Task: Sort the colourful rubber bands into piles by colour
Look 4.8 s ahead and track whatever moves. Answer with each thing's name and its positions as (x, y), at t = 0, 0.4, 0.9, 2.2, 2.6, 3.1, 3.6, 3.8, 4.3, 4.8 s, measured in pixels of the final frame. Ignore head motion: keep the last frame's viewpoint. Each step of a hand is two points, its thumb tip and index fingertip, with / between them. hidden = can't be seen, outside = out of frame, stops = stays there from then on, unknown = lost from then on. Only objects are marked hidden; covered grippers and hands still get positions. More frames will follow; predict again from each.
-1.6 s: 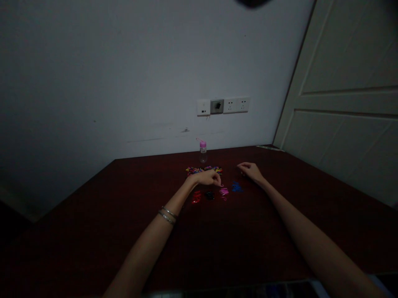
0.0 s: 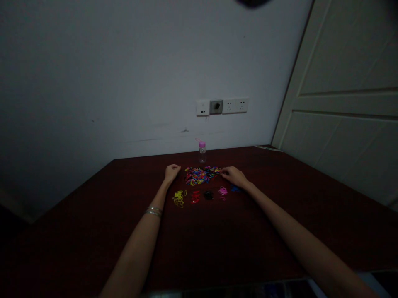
red rubber band: hidden hidden (221, 171) (211, 167) (211, 166) (212, 167) (207, 173) (195, 185) (189, 191) hidden
left hand: (180, 167)/(180, 169) (181, 168)/(181, 169) (181, 168)/(181, 170) (212, 170)/(212, 171) (209, 167)/(209, 168) (205, 164)/(204, 164) (186, 163)/(187, 164) (179, 164)/(180, 166) (182, 166)/(182, 167) (188, 172)/(187, 171)
right hand: (222, 175)/(220, 173) (222, 174)/(221, 173) (223, 173)/(221, 172) (214, 166)/(212, 167) (214, 166)/(212, 167) (214, 166)/(213, 167) (208, 173)/(207, 174) (197, 186)/(195, 187) (192, 191)/(187, 191) (228, 165)/(226, 165)

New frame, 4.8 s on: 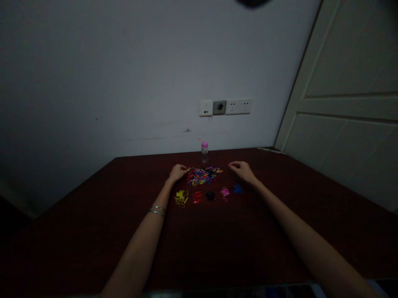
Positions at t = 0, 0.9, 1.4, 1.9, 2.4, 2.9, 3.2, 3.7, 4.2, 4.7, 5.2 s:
yellow rubber band: hidden (186, 166) (187, 162) (179, 184) hidden hidden hidden hidden hidden hidden hidden
left hand: (189, 172)/(188, 171) (185, 166)/(186, 167) (185, 165)/(186, 166) (175, 186)/(178, 187) (177, 188)/(181, 188) (176, 168)/(176, 170) stops
right hand: (230, 166)/(228, 166) (238, 170)/(235, 170) (237, 171)/(235, 170) (237, 171)/(235, 170) (238, 171)/(236, 170) (237, 172)/(235, 171) (236, 171)/(234, 171) (224, 175)/(222, 174) (222, 175)/(220, 175) (222, 175)/(221, 174) (224, 175)/(223, 175)

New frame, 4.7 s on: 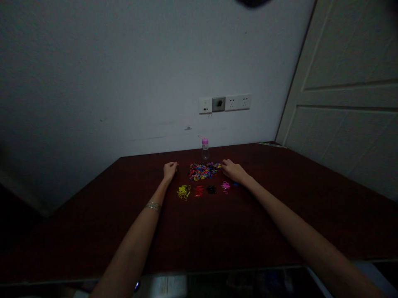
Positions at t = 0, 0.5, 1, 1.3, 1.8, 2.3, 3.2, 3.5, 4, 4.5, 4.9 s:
red rubber band: hidden (223, 168) (225, 164) (227, 159) (209, 173) (201, 183) hidden hidden hidden hidden hidden
right hand: (223, 170)/(222, 170) (225, 170)/(224, 170) (225, 166)/(225, 167) (229, 159)/(228, 159) (210, 175)/(210, 175) (205, 183)/(203, 184) (240, 164)/(237, 165) stops

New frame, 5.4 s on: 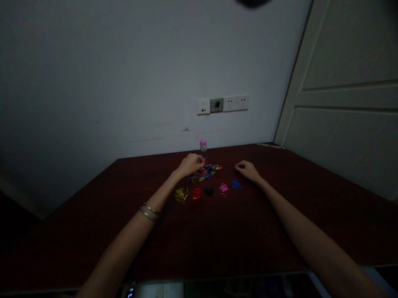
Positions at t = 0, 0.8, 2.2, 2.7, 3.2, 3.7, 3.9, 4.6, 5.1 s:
red rubber band: (205, 165) (199, 182) hidden hidden hidden hidden hidden hidden hidden
left hand: (203, 164)/(203, 165) (196, 182)/(198, 185) (189, 169)/(188, 173) (176, 165)/(177, 168) stops
right hand: (237, 167)/(235, 168) (237, 168)/(235, 168) (236, 169)/(235, 169) (228, 170)/(226, 169) (225, 169)/(222, 167) (225, 169)/(223, 169) stops

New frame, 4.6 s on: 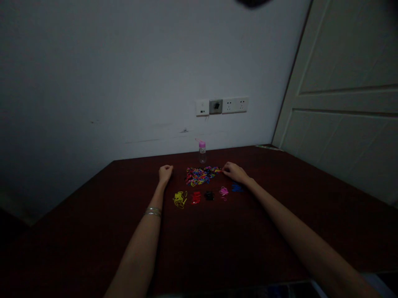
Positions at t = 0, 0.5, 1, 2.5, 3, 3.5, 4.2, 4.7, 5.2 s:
red rubber band: (223, 171) (224, 169) (219, 159) (198, 190) hidden hidden hidden hidden hidden
black rubber band: hidden hidden hidden hidden hidden hidden (185, 180) (184, 177) (183, 164)
left hand: (172, 167)/(174, 170) (172, 167)/(174, 169) (173, 167)/(174, 170) (174, 167)/(175, 170) (180, 172)/(180, 173) (181, 179)/(183, 178) (185, 180)/(186, 180) (183, 177)/(184, 177) (182, 164)/(182, 164)
right hand: (224, 172)/(223, 172) (226, 170)/(225, 171) (224, 158)/(223, 160) (200, 188)/(199, 189) (229, 163)/(227, 163) (239, 165)/(237, 166) stops

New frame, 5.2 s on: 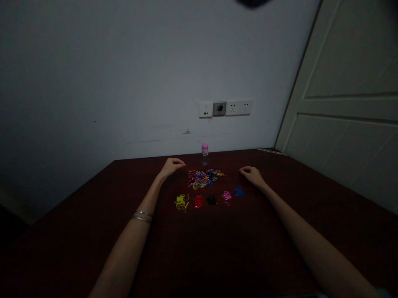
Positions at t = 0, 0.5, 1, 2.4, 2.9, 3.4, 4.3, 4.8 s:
black rubber band: (185, 166) (203, 176) (210, 196) hidden hidden hidden hidden hidden
left hand: (184, 165)/(184, 166) (202, 176)/(202, 177) (208, 196)/(209, 196) (186, 167)/(186, 172) (187, 167)/(186, 173) (187, 168)/(186, 174) (186, 168)/(186, 174) (190, 168)/(190, 171)
right hand: (241, 171)/(239, 172) (241, 172)/(239, 173) (241, 173)/(239, 174) (221, 179)/(217, 176) (219, 180)/(216, 177) (220, 179)/(217, 178) (218, 175)/(217, 174) (216, 170)/(216, 171)

